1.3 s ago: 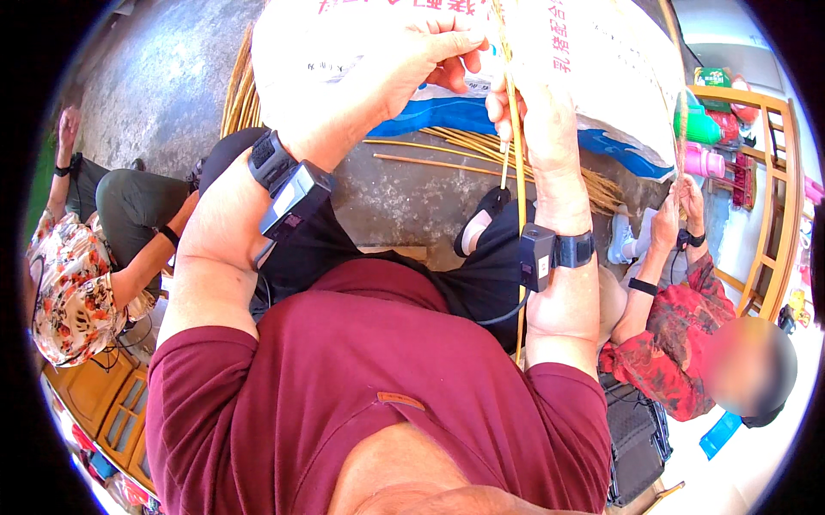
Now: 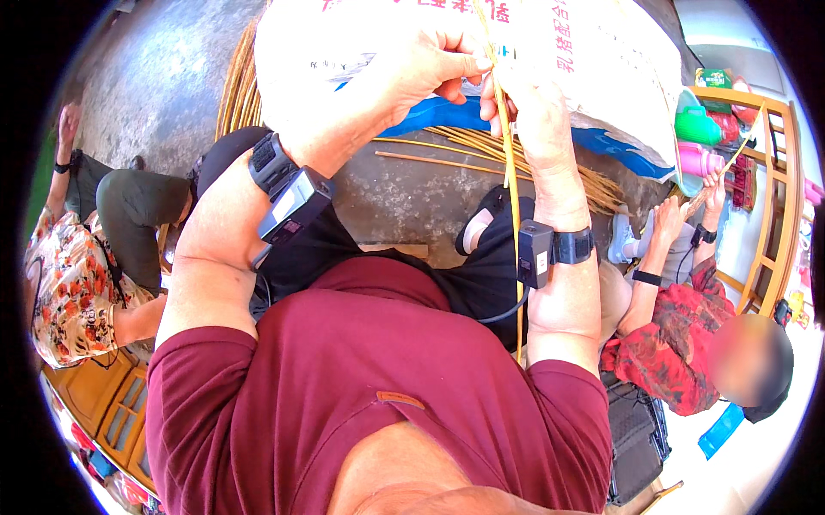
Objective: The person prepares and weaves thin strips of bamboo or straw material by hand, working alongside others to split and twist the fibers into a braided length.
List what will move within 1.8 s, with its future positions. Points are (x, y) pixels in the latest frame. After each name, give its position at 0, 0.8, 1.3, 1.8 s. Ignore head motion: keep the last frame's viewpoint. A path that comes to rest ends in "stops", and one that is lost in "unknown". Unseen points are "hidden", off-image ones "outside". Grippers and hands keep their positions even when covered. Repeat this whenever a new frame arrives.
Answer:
long thin yellow bamboo strip: (508, 144) (516, 158) stops

